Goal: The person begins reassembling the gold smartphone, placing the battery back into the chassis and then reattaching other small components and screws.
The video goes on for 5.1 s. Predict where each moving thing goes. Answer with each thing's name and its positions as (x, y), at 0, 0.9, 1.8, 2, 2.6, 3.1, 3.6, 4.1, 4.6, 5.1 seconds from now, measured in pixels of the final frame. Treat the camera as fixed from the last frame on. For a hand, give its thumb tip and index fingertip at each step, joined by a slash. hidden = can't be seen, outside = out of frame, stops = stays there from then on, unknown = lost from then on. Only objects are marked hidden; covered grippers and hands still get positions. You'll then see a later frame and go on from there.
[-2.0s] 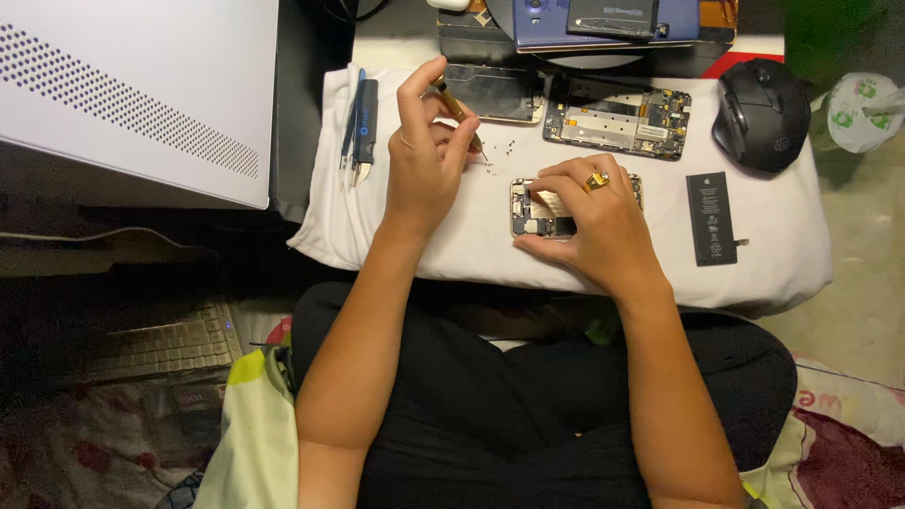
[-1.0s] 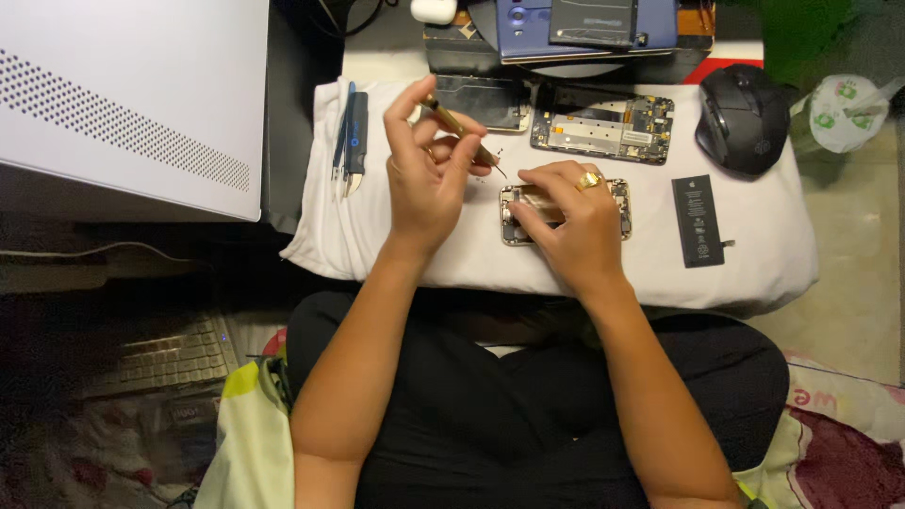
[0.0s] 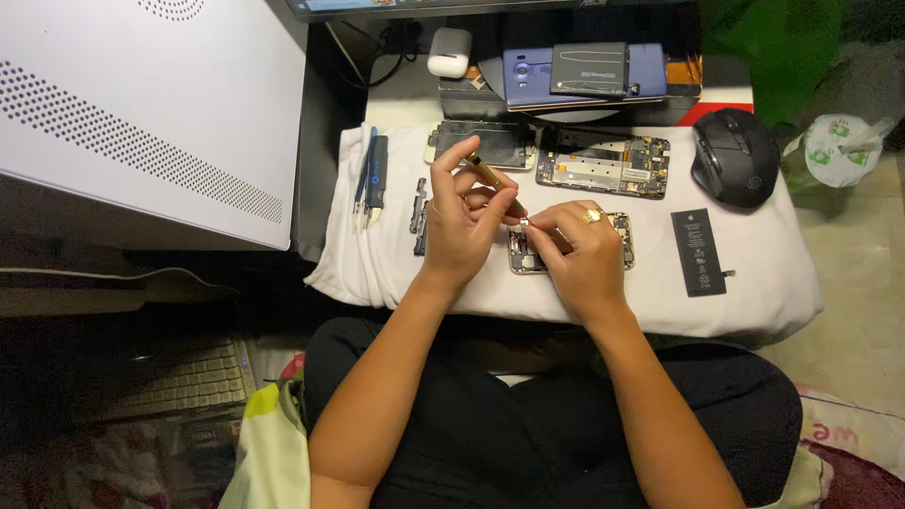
gold precision screwdriver: (496, 184) (494, 186) (509, 188) (510, 188) (526, 200) stops
left hand: (510, 192)/(472, 140) (511, 190)/(470, 146) (520, 200)/(503, 156) (520, 200)/(507, 160) (533, 203)/(540, 174) (530, 197)/(538, 179) stops

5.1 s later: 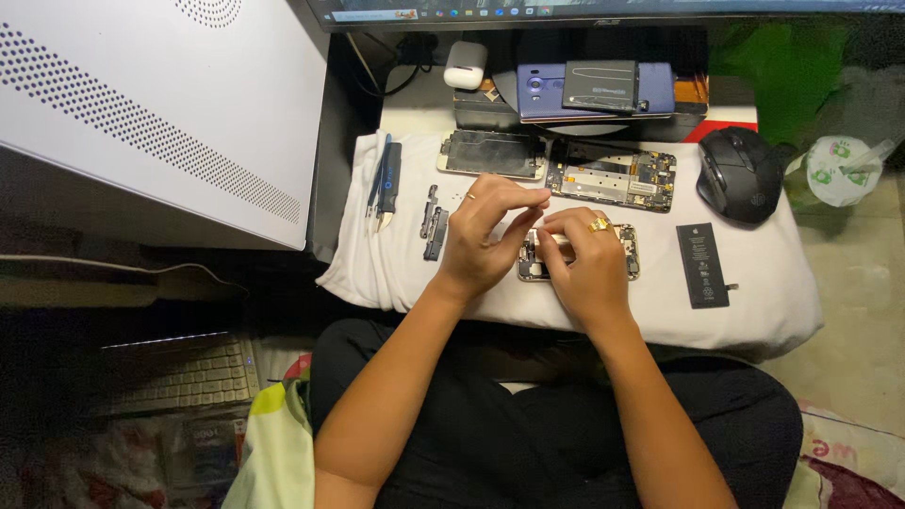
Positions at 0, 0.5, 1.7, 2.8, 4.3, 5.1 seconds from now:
gold precision screwdriver: (539, 211) (529, 215) (450, 185) (491, 211) (453, 175) (463, 176)
left hand: (543, 208)/(548, 195) (535, 209)/(538, 195) (437, 167)/(430, 152) (505, 211)/(520, 207) (469, 177)/(460, 172) (481, 179)/(470, 170)
right hand: (539, 230)/(544, 236) (539, 231)/(543, 235) (537, 207)/(527, 196) (573, 289)/(572, 223) (514, 271)/(532, 220) (528, 250)/(542, 218)

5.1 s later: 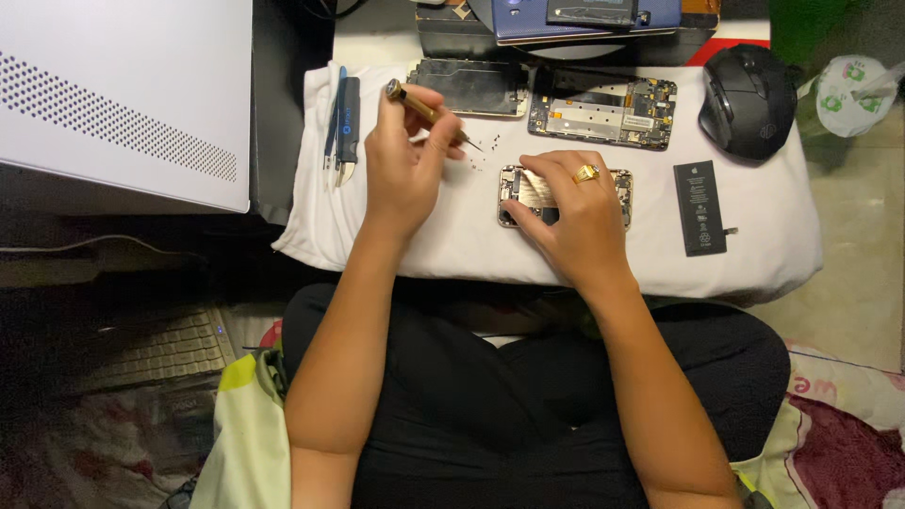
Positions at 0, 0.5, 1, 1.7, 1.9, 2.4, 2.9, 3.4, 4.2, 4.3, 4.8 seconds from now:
gold precision screwdriver: (430, 115) (422, 104) (440, 117) (445, 121) (446, 121) (474, 136) (474, 136) (477, 139) (489, 154) (488, 155) (488, 133)
left hand: (452, 117)/(438, 106) (445, 105)/(432, 103) (463, 122)/(447, 120) (470, 130)/(454, 121) (469, 124)/(451, 116) (495, 136)/(478, 125) (497, 138)/(481, 126) (500, 140)/(479, 127) (520, 162)/(497, 146) (521, 163)/(496, 146) (512, 154)/(478, 90)
right hand: (510, 200)/(524, 162) (509, 200)/(523, 164) (508, 199)/(522, 163) (509, 200)/(523, 164) (516, 193)/(524, 164) (514, 191)/(519, 182) (519, 185)/(524, 190) (519, 185)/(526, 190) (521, 184)/(519, 184) (521, 185)/(520, 182) (530, 180)/(526, 181)

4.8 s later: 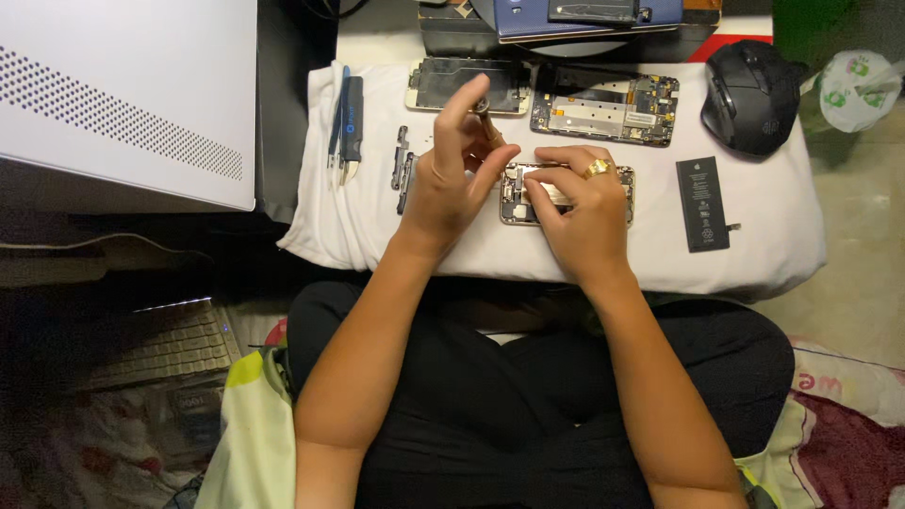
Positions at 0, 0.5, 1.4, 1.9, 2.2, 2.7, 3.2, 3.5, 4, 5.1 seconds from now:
gold precision screwdriver: (489, 130) (499, 135) (521, 155) (525, 163) (527, 155) (526, 158) (522, 159) (526, 159) (525, 158) (521, 154)
left hand: (514, 151)/(479, 88) (519, 158)/(497, 98) (525, 157)/(534, 132) (531, 161)/(534, 144) (526, 158)/(532, 142) (524, 157)/(531, 138) (535, 164)/(532, 144) (527, 156)/(530, 140) (525, 155)/(530, 139) (538, 173)/(545, 118)

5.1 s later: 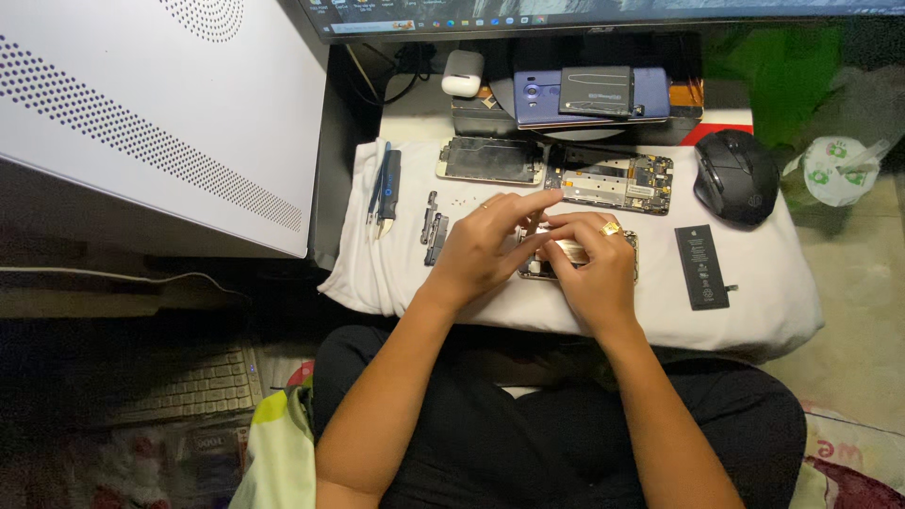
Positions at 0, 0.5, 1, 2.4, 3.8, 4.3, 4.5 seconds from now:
gold precision screwdriver: (536, 218) (509, 200) (512, 201) (519, 207) (524, 217) stops
left hand: (551, 234)/(557, 190) (520, 208)/(483, 155) (524, 209)/(488, 155) (535, 221)/(509, 178) (533, 224)/(530, 189) (537, 227)/(537, 192) (539, 228)/(544, 196)
right hand: (541, 238)/(546, 241) (540, 238)/(545, 241) (539, 236)/(545, 241) (542, 236)/(546, 242) (520, 272)/(530, 227) stops

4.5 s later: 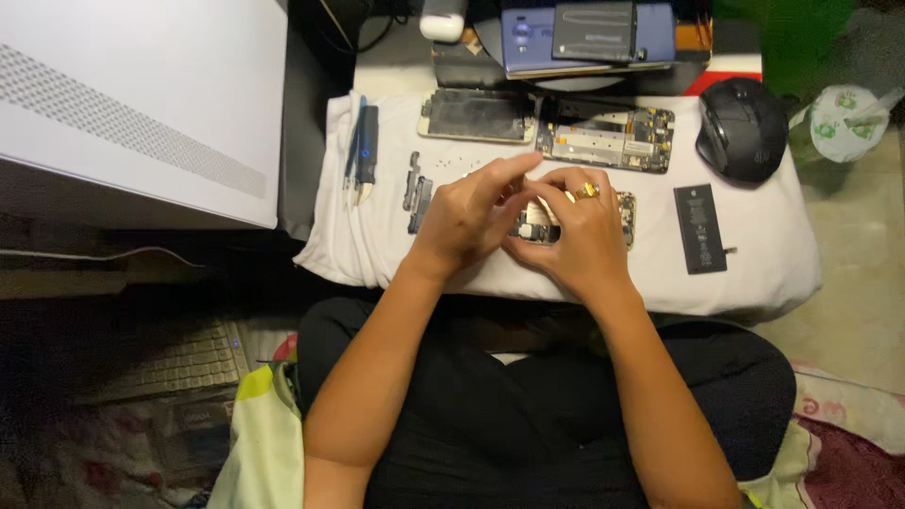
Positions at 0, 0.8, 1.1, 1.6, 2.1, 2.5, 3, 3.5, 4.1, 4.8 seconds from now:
gold precision screwdriver: (518, 184) (527, 191) (524, 191) (525, 190) (526, 193) (526, 193) (528, 196) stops
left hand: (529, 191)/(535, 155) (532, 189)/(542, 171) (535, 191)/(541, 177) (533, 190)/(539, 176) (533, 190)/(538, 179) (535, 191)/(538, 179) (537, 191)/(538, 182) (538, 194)/(543, 183) (537, 193)/(545, 181) (545, 207)/(548, 188)

